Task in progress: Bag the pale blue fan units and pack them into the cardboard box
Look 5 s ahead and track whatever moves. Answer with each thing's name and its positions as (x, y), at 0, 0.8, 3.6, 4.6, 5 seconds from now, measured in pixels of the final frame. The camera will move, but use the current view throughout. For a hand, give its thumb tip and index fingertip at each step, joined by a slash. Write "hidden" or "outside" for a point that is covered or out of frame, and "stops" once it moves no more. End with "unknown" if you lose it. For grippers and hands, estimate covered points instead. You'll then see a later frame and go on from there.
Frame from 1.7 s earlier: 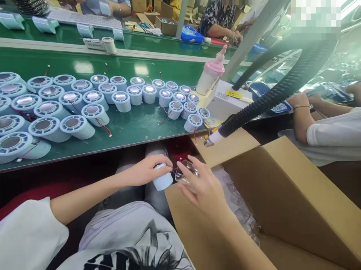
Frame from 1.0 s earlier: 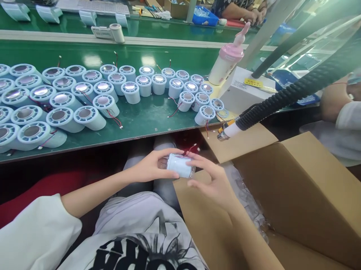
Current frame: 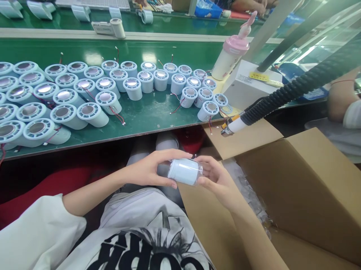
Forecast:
pale blue fan unit: (184, 172) (184, 173) (182, 53) stops
pale blue fan unit: (108, 102) (108, 102) (156, 157) (179, 160) (178, 165)
left hand: (176, 189)/(193, 155) (174, 188)/(192, 157) (157, 137)/(160, 152) (180, 174)/(185, 149) (176, 183)/(187, 149)
right hand: (195, 177)/(194, 162) (197, 155)/(184, 179) unknown

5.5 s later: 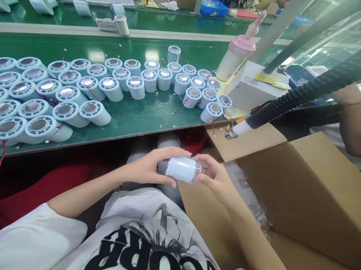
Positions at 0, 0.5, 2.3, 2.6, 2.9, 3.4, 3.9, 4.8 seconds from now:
pale blue fan unit: (182, 170) (183, 172) hidden (148, 43) stops
pale blue fan unit: (95, 113) (95, 113) (95, 113) (95, 113) (95, 116) (162, 156) (178, 160) (185, 167)
clear plastic cover: hidden hidden hidden hidden hidden (192, 159) (186, 165) (190, 168)
right hand: (195, 173)/(193, 161) (199, 159)/(189, 167) unknown

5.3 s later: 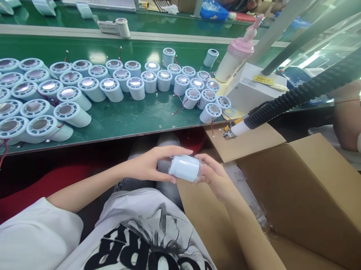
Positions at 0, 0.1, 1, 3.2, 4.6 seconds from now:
pale blue fan unit: (184, 168) (185, 168) (185, 168) (172, 56) (172, 56)
pale blue fan unit: (136, 89) (136, 89) (136, 89) (143, 116) (177, 159)
clear plastic cover: hidden hidden hidden (218, 175) (185, 163)
left hand: (174, 184)/(193, 153) (173, 183)/(193, 153) (177, 183)/(192, 151) (148, 124)/(142, 110) (177, 175)/(184, 152)
right hand: (199, 163)/(194, 160) (199, 160)/(192, 163) (190, 183)/(189, 160) (214, 187)/(209, 164) (190, 159)/(191, 168)

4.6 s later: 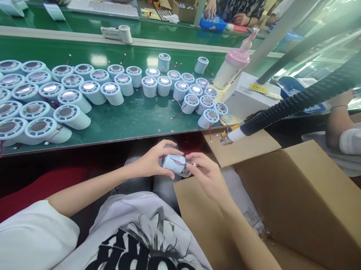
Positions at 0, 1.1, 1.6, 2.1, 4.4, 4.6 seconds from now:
pale blue fan unit: (175, 164) (179, 172) (180, 174) (182, 173) (188, 57) (188, 57)
pale blue fan unit: (112, 93) (112, 93) (112, 93) (112, 93) (123, 118) (147, 135)
clear plastic cover: (183, 167) (184, 173) (184, 175) (185, 174) hidden hidden
left hand: (175, 180)/(182, 157) (172, 189)/(187, 157) (170, 189)/(189, 159) (174, 187)/(188, 160) (134, 123)/(120, 117) (149, 134)/(149, 130)
right hand: (188, 164)/(189, 172) (190, 179)/(190, 164) (194, 163)/(188, 169) (198, 160)/(179, 176) unknown

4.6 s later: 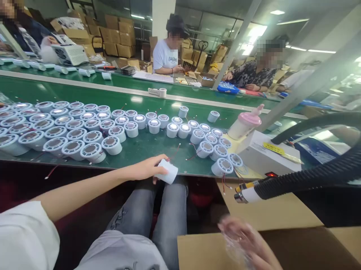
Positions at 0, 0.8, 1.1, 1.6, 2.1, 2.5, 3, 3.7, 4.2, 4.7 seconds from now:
pale blue fan unit: (166, 171) (185, 202) (190, 207) (190, 209) (206, 202) (240, 204) (233, 205) (220, 234) (214, 238) (212, 239)
clear plastic cover: (236, 241) (191, 213) (194, 213) (194, 213) (207, 207) (235, 208) (228, 208) (216, 237) (212, 243) (211, 243)
left hand: (169, 171)/(169, 167) (187, 217)/(192, 197) (184, 225)/(198, 198) (184, 227)/(201, 196) (201, 211)/(209, 186) (239, 202)/(241, 194) (222, 208)/(229, 190) (196, 250)/(224, 217) (193, 252)/(222, 221) (194, 251)/(219, 224)
right hand: (228, 234)/(217, 218) (195, 212)/(192, 219) (207, 206)/(206, 217) (197, 230)/(199, 209) (208, 220)/(217, 207) (232, 216)/(242, 211) (224, 220)/(236, 210) (223, 253)/(223, 228) (227, 232)/(214, 236) (222, 225)/(206, 257)

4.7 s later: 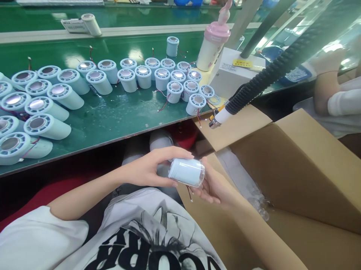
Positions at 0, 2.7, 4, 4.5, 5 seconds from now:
pale blue fan unit: (186, 173) (169, 46) stops
pale blue fan unit: (99, 81) (131, 133) (174, 157) (188, 145) (201, 141)
clear plastic cover: hidden hidden (181, 158) (193, 149) (204, 144)
left hand: (177, 186)/(193, 156) (130, 119)/(141, 124) (175, 172)/(181, 144) (185, 156)/(191, 132) (197, 151)/(204, 130)

